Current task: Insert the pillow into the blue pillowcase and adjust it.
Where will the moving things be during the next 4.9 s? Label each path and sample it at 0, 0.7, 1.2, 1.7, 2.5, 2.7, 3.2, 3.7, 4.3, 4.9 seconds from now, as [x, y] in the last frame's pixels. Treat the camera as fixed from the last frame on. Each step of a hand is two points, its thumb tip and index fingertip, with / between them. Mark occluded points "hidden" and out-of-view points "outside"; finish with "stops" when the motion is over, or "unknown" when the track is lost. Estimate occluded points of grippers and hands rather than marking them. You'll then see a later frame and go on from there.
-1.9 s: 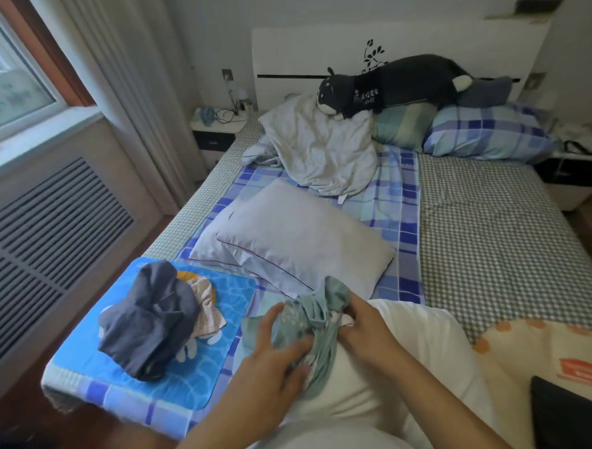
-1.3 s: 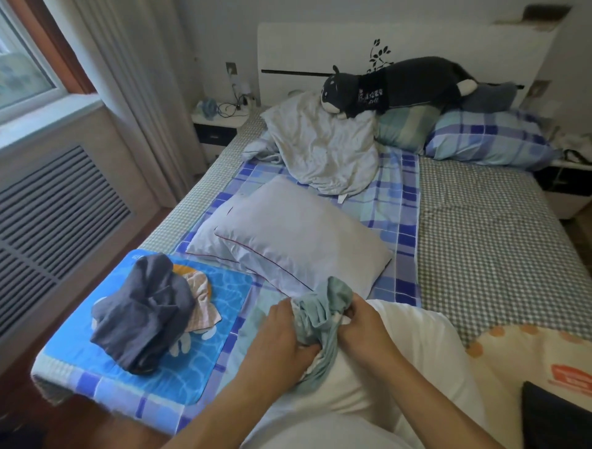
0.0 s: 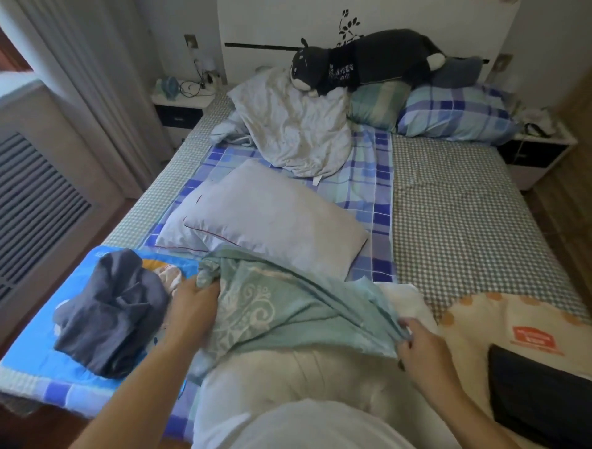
light blue floral pillowcase: [282, 310] [328, 345] [330, 350] [306, 338] [317, 336] [329, 328] [322, 331] [343, 297] [419, 220] [377, 258]
cream white pillow: [333, 375] [439, 409] [452, 380] [421, 369] [416, 379] [417, 382] [372, 390] [347, 383] [396, 329] [370, 354]
left hand: [219, 281]/[222, 286] [294, 341]/[292, 337] [318, 365]/[310, 325] [263, 316]/[265, 300] [305, 322]/[289, 304] [313, 308]/[308, 298] [324, 291]/[319, 285] [271, 332]/[264, 321] [254, 383]/[253, 367] [306, 291]/[325, 261]
right hand: [406, 341]/[402, 320] [389, 284]/[387, 288] [383, 240]/[380, 241] [376, 266]/[374, 261] [376, 294]/[382, 305] [388, 291]/[385, 280] [342, 301]/[325, 285] [382, 274]/[386, 252] [486, 194]/[494, 197] [424, 213]/[427, 220]

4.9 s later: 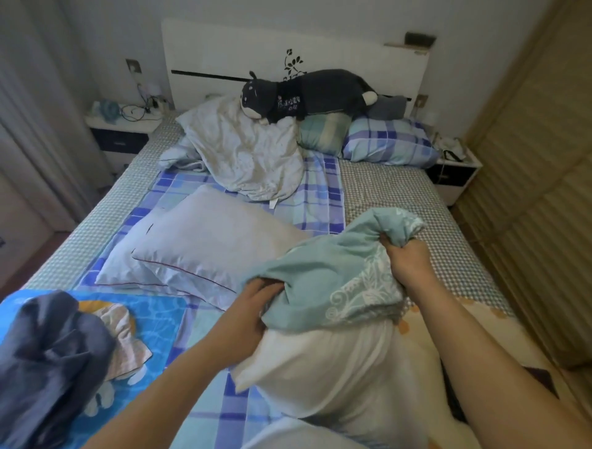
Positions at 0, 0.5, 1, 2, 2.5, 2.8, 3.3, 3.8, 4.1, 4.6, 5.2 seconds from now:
light blue floral pillowcase: [340, 276] [316, 256] [335, 265] [350, 271] [359, 272] [353, 257] [351, 244] [344, 287] [326, 298] [305, 297] [358, 226]
cream white pillow: [342, 370] [329, 357] [327, 360] [328, 362] [332, 361] [333, 355] [351, 343] [374, 379] [367, 387] [364, 391] [369, 330]
left hand: [276, 315]/[293, 283] [214, 259]/[230, 260] [261, 295]/[264, 263] [303, 301]/[293, 296] [306, 281]/[294, 284] [253, 251]/[257, 252] [212, 302]/[225, 307] [283, 404]/[288, 401] [251, 291]/[262, 308] [223, 317]/[245, 309] [194, 379]/[200, 366]
right hand: [377, 231]/[380, 237] [366, 221]/[372, 218] [358, 230]/[361, 225] [361, 247]/[360, 244] [362, 247]/[361, 242] [367, 235]/[366, 230] [419, 196]/[437, 206] [397, 200]/[404, 208] [392, 216]/[390, 212] [385, 211]/[386, 211] [412, 142]/[429, 153]

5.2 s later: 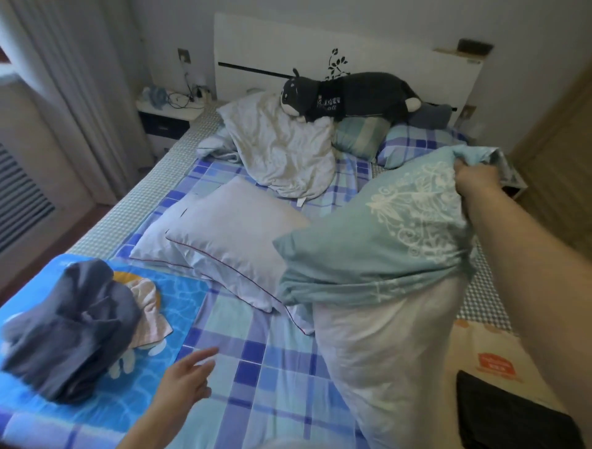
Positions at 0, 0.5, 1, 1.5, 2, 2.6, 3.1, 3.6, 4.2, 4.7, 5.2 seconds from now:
light blue floral pillowcase: [388, 236] [306, 229] [310, 231] [320, 235] [350, 299] [357, 306] [384, 297] [370, 315] [364, 317] [361, 323] [370, 328]
cream white pillow: [388, 343] [346, 321] [342, 311] [382, 300] [439, 324] [445, 321] [463, 325] [456, 327] [452, 329] [452, 335] [452, 335]
left hand: [212, 361]/[219, 350] [291, 303]/[288, 281] [258, 286]/[253, 285] [306, 297]/[300, 306] [406, 382]/[401, 374] [322, 343]/[313, 328] [372, 270]/[355, 288] [333, 299]/[313, 313] [310, 336]/[315, 343] [355, 352]/[358, 361] [362, 373]/[364, 376]
right hand: [458, 156]/[476, 169] [353, 301]/[363, 279] [355, 360]/[381, 357] [441, 311]/[449, 310] [431, 350]/[428, 346] [409, 317]/[409, 322] [401, 363]/[389, 356] [440, 349]/[432, 355] [413, 337]/[400, 336] [388, 340]/[385, 334] [374, 353]/[370, 371]

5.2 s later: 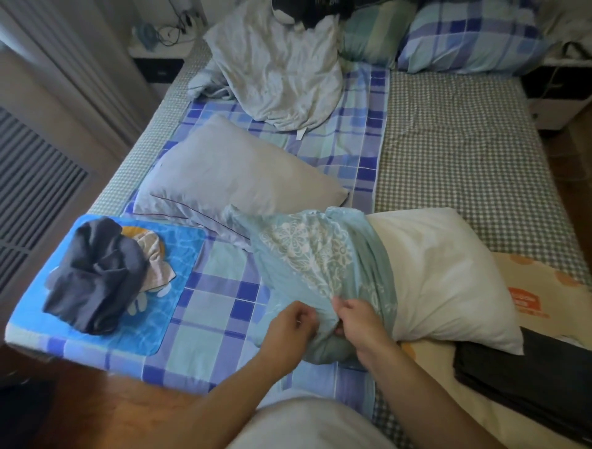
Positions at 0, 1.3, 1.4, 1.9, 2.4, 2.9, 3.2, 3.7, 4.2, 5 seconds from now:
light blue floral pillowcase: [319, 273] [324, 287] [333, 284] [332, 254] [331, 262] [331, 264] [335, 262] [323, 261] [297, 316] [305, 300]
cream white pillow: [430, 278] [430, 278] [430, 278] [448, 273] [448, 274] [448, 270] [445, 271] [432, 272] [416, 288] [405, 256]
left hand: [311, 317]/[312, 321] [309, 283]/[298, 301] [315, 271]/[303, 286] [285, 187]/[277, 201] [270, 193]/[264, 210] [253, 194]/[247, 203] [294, 225]/[288, 217] [274, 217]/[266, 231] [225, 346]/[226, 345] [264, 317]/[262, 298]
right hand: [331, 296]/[326, 315] [368, 314]/[364, 326] [379, 310]/[377, 320] [381, 333]/[379, 322] [396, 302]/[383, 302] [430, 307]/[440, 318] [420, 297]/[414, 298] [370, 338]/[377, 321] [386, 373]/[393, 354] [356, 230]/[371, 232]

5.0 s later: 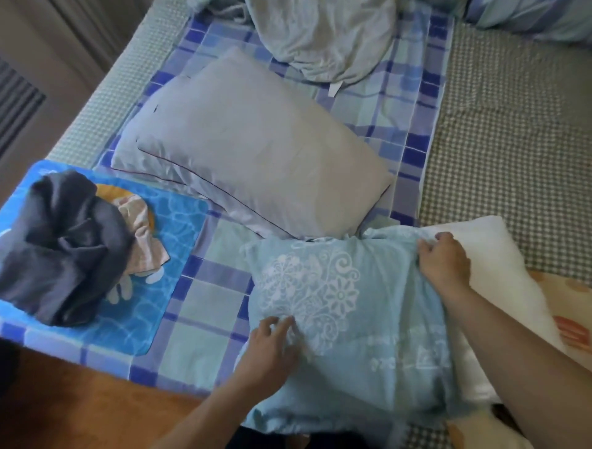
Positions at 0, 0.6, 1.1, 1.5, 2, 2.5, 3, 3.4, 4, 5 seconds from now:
light blue floral pillowcase: [347, 324] [368, 320] [368, 330] [417, 376] [399, 316] [404, 368] [355, 361] [383, 358] [371, 385] [405, 360]
cream white pillow: [481, 287] [504, 300] [508, 301] [564, 346] [557, 394] outside [532, 368] [547, 397] [510, 345] hidden
left hand: [295, 344]/[291, 314] [310, 328]/[299, 301] [295, 260]/[260, 257] [378, 336]/[383, 341] [259, 281]/[251, 306] [308, 342]/[304, 304] [321, 400]/[307, 357] [260, 371]/[259, 349] [305, 418]/[308, 378] [420, 344]/[412, 303]
right hand: [419, 242]/[435, 245] [443, 245]/[443, 252] [471, 288]/[468, 302] [497, 273]/[498, 262] outside/[586, 197] [551, 372]/[539, 352] [464, 316]/[458, 255] [514, 324]/[509, 316] [483, 386]/[489, 382] [485, 270]/[490, 275]

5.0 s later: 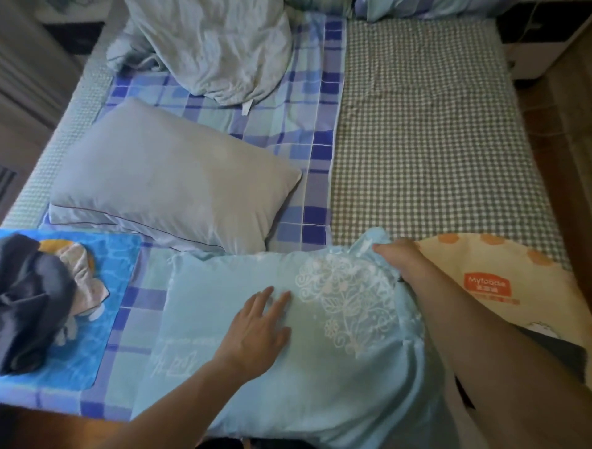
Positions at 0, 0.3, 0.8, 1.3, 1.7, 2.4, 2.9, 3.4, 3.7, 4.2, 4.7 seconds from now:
light blue floral pillowcase: [291, 343] [297, 335] [300, 348] [300, 361] [310, 364] [295, 362] [315, 354] [321, 323] [320, 328] [329, 342] [309, 363]
left hand: [289, 324]/[286, 288] [297, 336]/[295, 301] [290, 354]/[291, 314] [267, 403]/[283, 362] [242, 414]/[252, 367] [222, 413]/[222, 368] [309, 323]/[311, 290] [324, 256]/[309, 262] [320, 270]/[311, 263] [319, 273]/[312, 267] [304, 317]/[287, 314]
right hand: [368, 242]/[383, 246] [432, 243]/[438, 246] [420, 388]/[430, 401] [482, 398]/[491, 406] [541, 434]/[559, 429] [397, 284]/[421, 274] [409, 250]/[412, 264] [409, 233]/[413, 237] [434, 232]/[437, 237] [519, 415]/[517, 435] [403, 308]/[422, 317]

